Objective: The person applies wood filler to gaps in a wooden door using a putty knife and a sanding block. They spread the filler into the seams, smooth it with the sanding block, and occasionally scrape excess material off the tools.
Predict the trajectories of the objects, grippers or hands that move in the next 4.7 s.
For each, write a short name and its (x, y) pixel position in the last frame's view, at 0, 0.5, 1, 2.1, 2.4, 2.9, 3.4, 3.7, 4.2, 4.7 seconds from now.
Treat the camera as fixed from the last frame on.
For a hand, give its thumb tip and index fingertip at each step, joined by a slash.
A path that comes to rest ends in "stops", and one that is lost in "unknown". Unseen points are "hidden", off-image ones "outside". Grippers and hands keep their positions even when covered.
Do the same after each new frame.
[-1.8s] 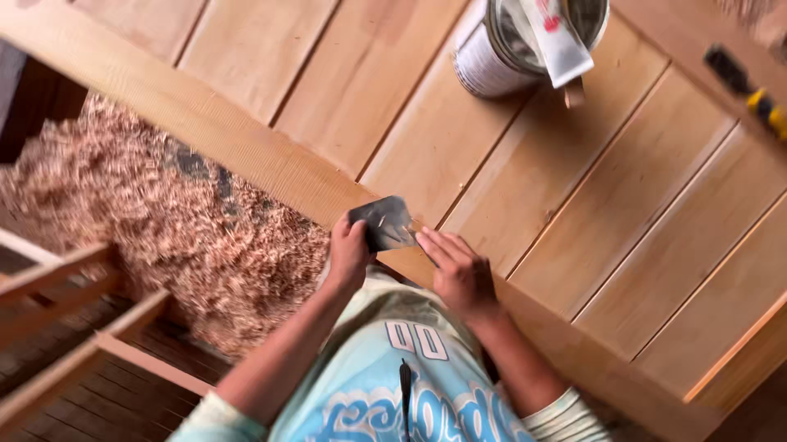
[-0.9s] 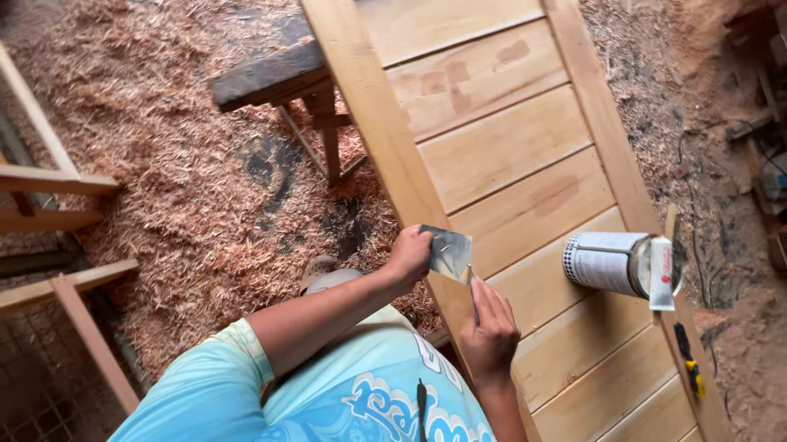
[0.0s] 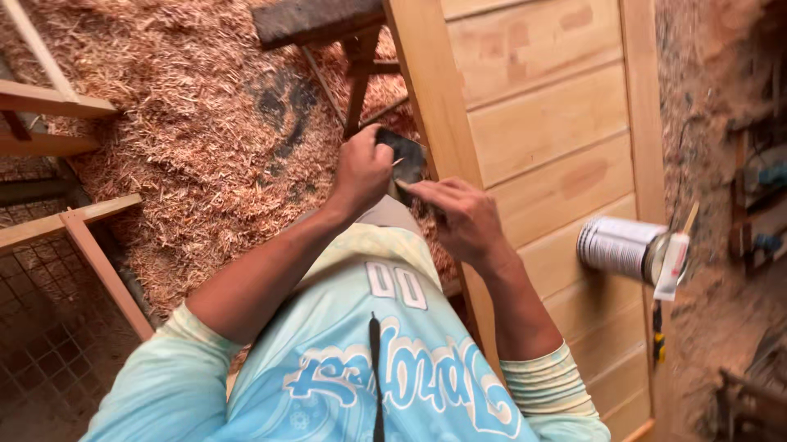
flat metal scraper blade: (401, 160) (234, 28) outside outside outside outside outside outside outside outside
flat metal scraper blade with filler-coated edge: (416, 195) outside outside outside outside outside outside outside outside outside
left hand: (380, 145)/(387, 143) (209, 22)/(221, 8) outside outside outside outside outside outside outside outside
right hand: (435, 215)/(409, 190) outside outside outside outside outside outside outside outside outside

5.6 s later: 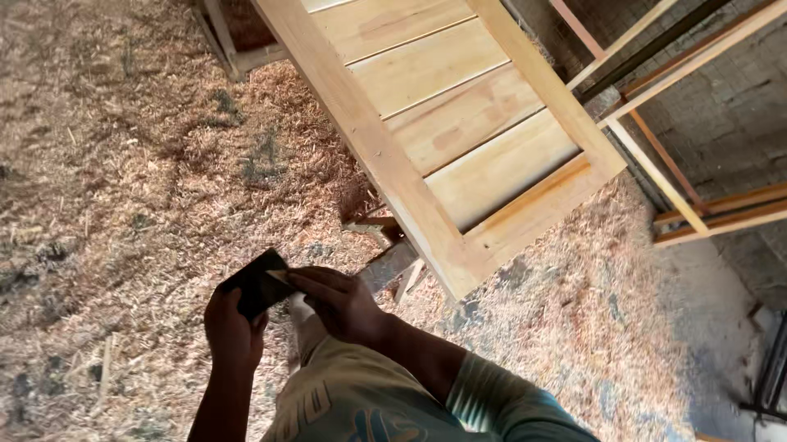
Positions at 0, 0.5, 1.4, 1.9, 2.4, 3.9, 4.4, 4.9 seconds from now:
flat metal scraper blade: (258, 284) (208, 178) (86, 48) outside outside outside outside outside
flat metal scraper blade with filler-coated edge: (287, 280) (291, 154) (147, 72) outside outside outside outside outside
left hand: (233, 286)/(239, 277) (181, 168)/(193, 162) (69, 31)/(74, 39) outside outside outside outside outside
right hand: (314, 292)/(298, 270) (300, 140)/(298, 138) (157, 43)/(168, 54) outside outside outside outside outside

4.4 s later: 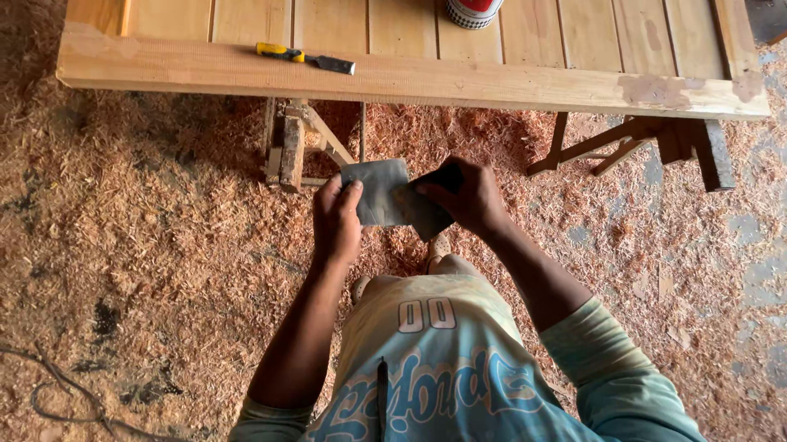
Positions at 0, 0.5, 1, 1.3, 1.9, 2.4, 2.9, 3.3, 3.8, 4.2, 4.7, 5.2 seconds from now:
flat metal scraper blade: (375, 193) (407, 192) (416, 167) (420, 182) (432, 201) (431, 191) (465, 169) (480, 119) (482, 132) (475, 117) (457, 113) (423, 148)
flat metal scraper blade with filler-coated edge: (428, 203) (462, 177) (444, 205) (463, 198) (476, 189) (498, 172) (535, 147) (567, 68) (517, 69) (553, 42) (547, 67) (483, 122)
left hand: (356, 184)/(367, 187) (387, 182)/(388, 196) (401, 175)/(403, 191) (408, 182)/(414, 186) (412, 187)/(418, 209) (401, 178)/(411, 184) (454, 141)/(462, 138) (467, 115)/(472, 100) (487, 92)/(507, 102) (482, 96)/(503, 104) (443, 90)/(458, 102) (404, 139)/(409, 138)
right hand: (421, 192)/(425, 183) (466, 156)/(476, 150) (457, 179)/(467, 178) (473, 174)/(484, 171) (481, 167)/(491, 167) (496, 146)/(502, 141) (519, 149)/(516, 137) (570, 41)/(557, 41) (516, 37)/(512, 39) (567, 11)/(556, 14) (556, 38)/(550, 52) (485, 130)/(481, 119)

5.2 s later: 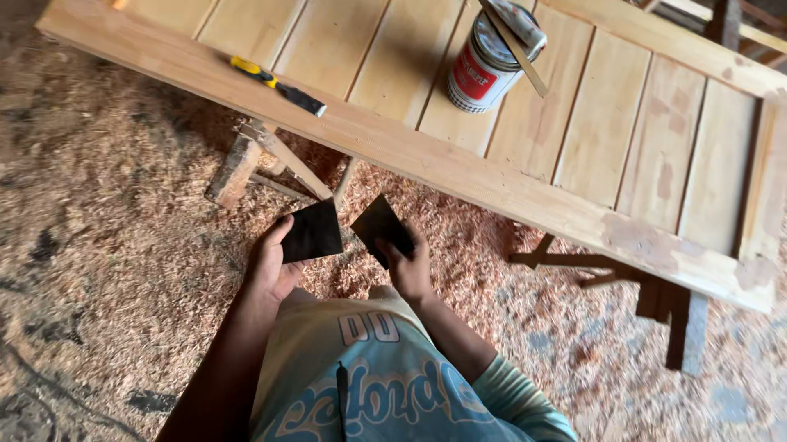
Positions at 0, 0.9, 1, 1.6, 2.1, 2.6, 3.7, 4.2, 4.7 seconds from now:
flat metal scraper blade: (311, 232) (210, 198) (206, 203) (185, 203) (216, 171) (330, 155) (309, 176) (326, 149) (323, 114)
flat metal scraper blade with filler-coated edge: (382, 230) (332, 134) (320, 126) (309, 124) (330, 169) (449, 191) (423, 161) (397, 142) (356, 96)
left hand: (289, 217)/(301, 216) (182, 186)/(197, 188) (178, 193)/(193, 193) (155, 198)/(169, 197) (198, 157)/(212, 159) (321, 140)/(328, 139) (294, 160)/(297, 160) (311, 147)/(317, 145) (311, 108)/(309, 100)
right hand: (378, 240)/(384, 224) (341, 142)/(327, 130) (330, 133)/(315, 122) (309, 137)/(306, 124) (333, 176)/(326, 171) (453, 194)/(443, 186) (426, 164)/(420, 161) (399, 151)/(406, 137) (360, 108)/(362, 81)

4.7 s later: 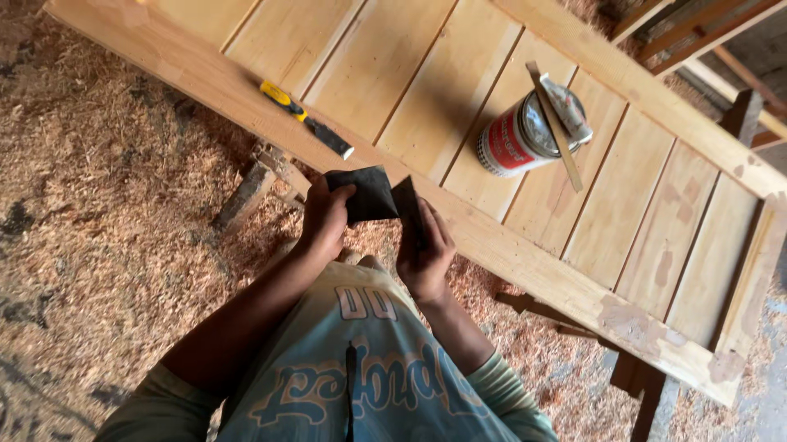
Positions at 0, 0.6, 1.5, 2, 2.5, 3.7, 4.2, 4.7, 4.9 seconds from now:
flat metal scraper blade: (363, 194) (338, 181) (362, 172) (346, 160) (374, 190) (372, 199) (361, 204) (377, 191) (391, 173)
flat metal scraper blade with filler-coated edge: (409, 211) (368, 211) (392, 211) (443, 201) (430, 182) (467, 189) (448, 198) (468, 172) (450, 193)
left hand: (352, 188)/(350, 176) (328, 171)/(332, 166) (344, 163)/(351, 158) (333, 150)/(335, 142) (361, 173)/(367, 170) (376, 178)/(398, 178) (373, 183)/(396, 192) (376, 167)/(402, 168) (380, 152)/(392, 145)
right hand: (411, 221)/(420, 200) (367, 215)/(369, 191) (394, 214)/(402, 192) (451, 199)/(465, 177) (436, 178)/(434, 164) (465, 190)/(466, 167) (454, 201)/(447, 177) (472, 177)/(474, 150) (439, 191)/(436, 178)

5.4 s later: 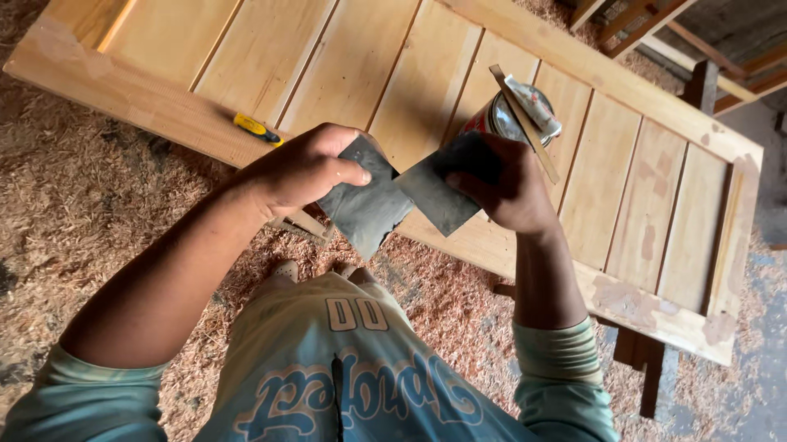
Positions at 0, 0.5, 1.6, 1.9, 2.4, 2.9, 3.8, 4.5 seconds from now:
flat metal scraper blade: (365, 196) (358, 172) (220, 171) (202, 195) (138, 231) (80, 265) (3, 310) (82, 288)
flat metal scraper blade with filler-coated edge: (445, 184) (420, 191) (300, 210) (284, 182) (181, 175) (58, 260) outside (25, 231)
left hand: (363, 180)/(379, 173) (344, 155)/(356, 137) (195, 167)/(196, 159) (183, 188)/(181, 167) (154, 248)/(116, 220) (62, 275)/(17, 270) outside/(22, 310) (57, 287)/(71, 284)
right hand: (455, 180)/(457, 156) (421, 187)/(424, 161) (309, 206)/(318, 215) (290, 180)/(286, 166) (182, 182)/(187, 176) (56, 254)/(57, 240) outside (36, 221)/(23, 209)

